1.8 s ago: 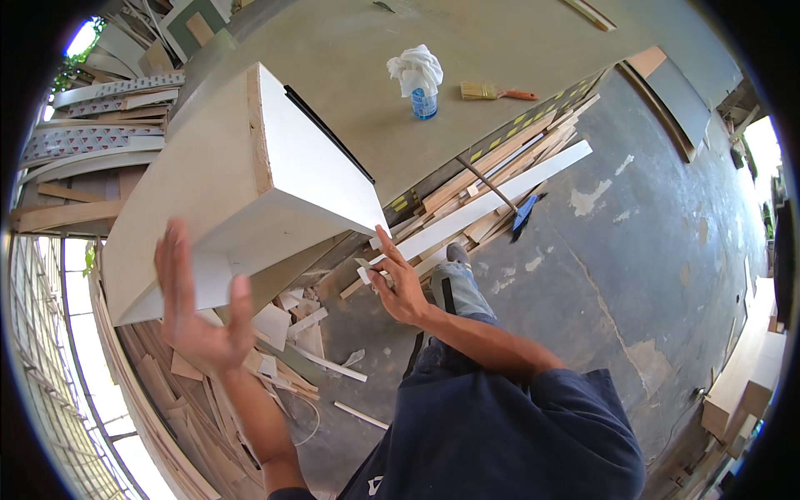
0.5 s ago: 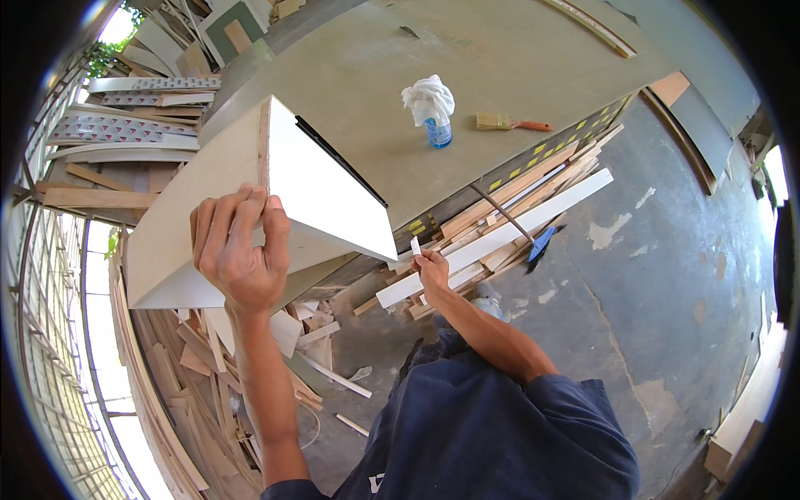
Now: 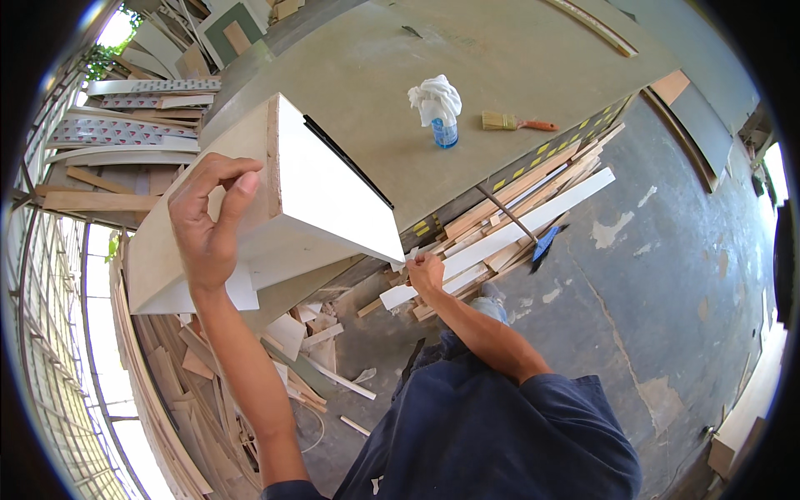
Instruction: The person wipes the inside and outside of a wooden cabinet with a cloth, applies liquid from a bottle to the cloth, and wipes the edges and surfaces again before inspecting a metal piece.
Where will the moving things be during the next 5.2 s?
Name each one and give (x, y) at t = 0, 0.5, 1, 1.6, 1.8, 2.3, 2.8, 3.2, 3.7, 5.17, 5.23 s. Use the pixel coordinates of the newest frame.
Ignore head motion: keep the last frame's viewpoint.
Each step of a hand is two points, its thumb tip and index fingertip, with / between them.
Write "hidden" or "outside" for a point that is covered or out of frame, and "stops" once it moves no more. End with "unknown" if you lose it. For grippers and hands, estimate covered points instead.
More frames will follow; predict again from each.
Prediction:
flat metal blade: (409, 259) (402, 256) (329, 219) (434, 246) (419, 260) (405, 255) (349, 223) (370, 165) (412, 257) (404, 257) (403, 257)
left hand: (251, 176)/(250, 172) (261, 173)/(263, 164) (264, 175)/(267, 162) (297, 195)/(292, 169) (282, 189)/(285, 168) (286, 186)/(285, 164) (279, 195)/(278, 159) (295, 208)/(272, 154) (271, 193)/(276, 172) (276, 197)/(276, 171) (276, 198)/(275, 172)
right hand: (407, 261)/(412, 264) (401, 252)/(407, 256) (326, 205)/(338, 209) (431, 245)/(437, 242) (417, 262)/(421, 259) (406, 258)/(409, 258) (343, 218)/(353, 224) (371, 161)/(374, 164) (410, 258)/(414, 256) (406, 258)/(407, 256) (405, 258)/(406, 257)

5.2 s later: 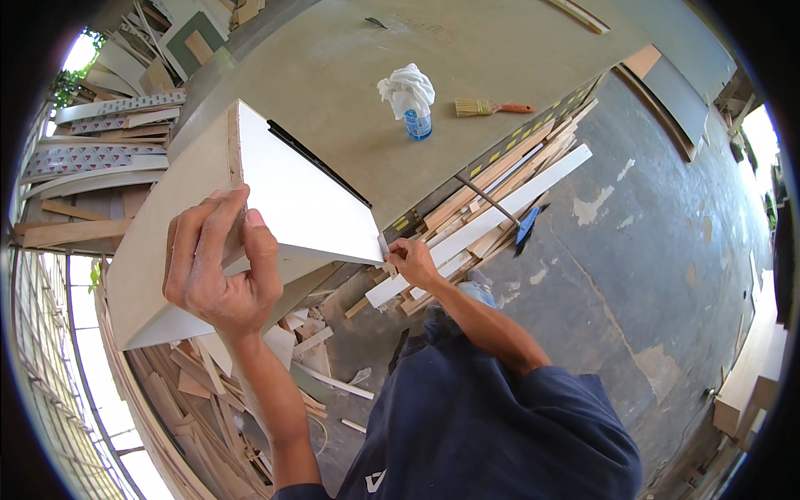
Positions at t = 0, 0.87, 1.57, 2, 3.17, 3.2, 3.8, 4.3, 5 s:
flat metal blade: (388, 255) (390, 259) (427, 260) (391, 276) (391, 266) (392, 265) (389, 265) (393, 263) (385, 265)
left hand: (247, 216)/(243, 188) (300, 307)/(259, 301) (385, 274)/(377, 275) (370, 279)/(361, 280) (371, 276)/(361, 271) (371, 275)/(360, 270) (369, 277)/(360, 272) (372, 274)/(362, 268) (373, 270)/(365, 270)
right hand: (389, 257)/(390, 255) (389, 260)/(393, 260) (425, 258)/(427, 259) (391, 275)/(395, 276) (393, 267)/(396, 270) (393, 267)/(396, 270) (391, 267)/(396, 270) (394, 263)/(399, 263) (385, 271)/(391, 268)

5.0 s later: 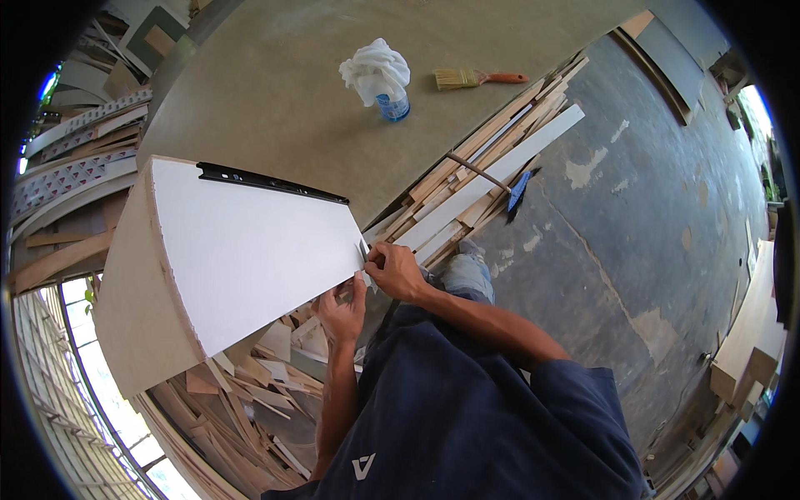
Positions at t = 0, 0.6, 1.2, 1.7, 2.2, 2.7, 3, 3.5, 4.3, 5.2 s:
flat metal blade: (369, 262) (372, 262) (352, 272) (276, 249) (366, 216) (255, 334) (274, 309) (252, 305) (234, 290) (283, 287)
left hand: (356, 273)/(348, 274) (241, 316)/(226, 322) (227, 371)/(218, 352) (244, 335)/(188, 330) (274, 286)/(184, 355) (363, 273)/(316, 276) (351, 274)/(331, 270) (346, 267)/(316, 269) stops
right hand: (370, 269)/(376, 265) (373, 263)/(378, 266) (346, 271)/(357, 273) (268, 245)/(276, 227) (365, 229)/(363, 216) (271, 327)/(262, 340) (303, 324)/(270, 344) (278, 315)/(252, 335) (288, 302)/(245, 318) (311, 291)/(290, 300)

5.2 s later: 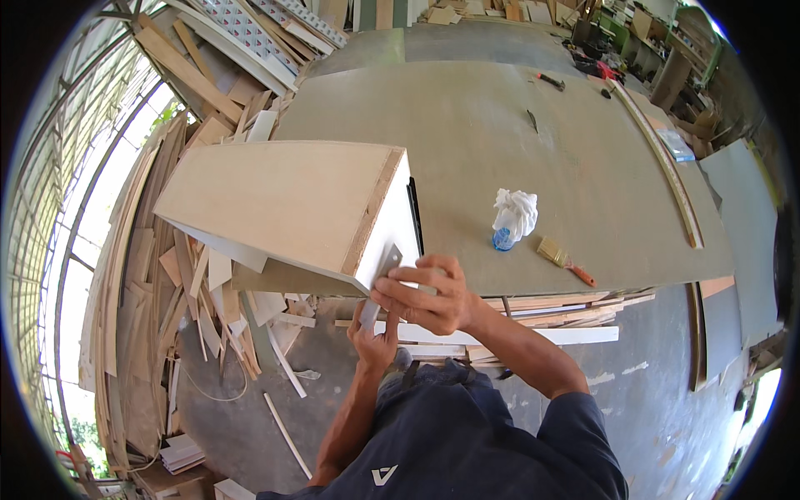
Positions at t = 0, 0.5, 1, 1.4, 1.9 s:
flat metal blade: (381, 282) (392, 280) (375, 266) (383, 275) (385, 277)
right hand: (393, 300)/(379, 293) (413, 295)/(390, 290) (385, 289)/(369, 283) (389, 299)/(374, 293) (398, 301)/(380, 291)

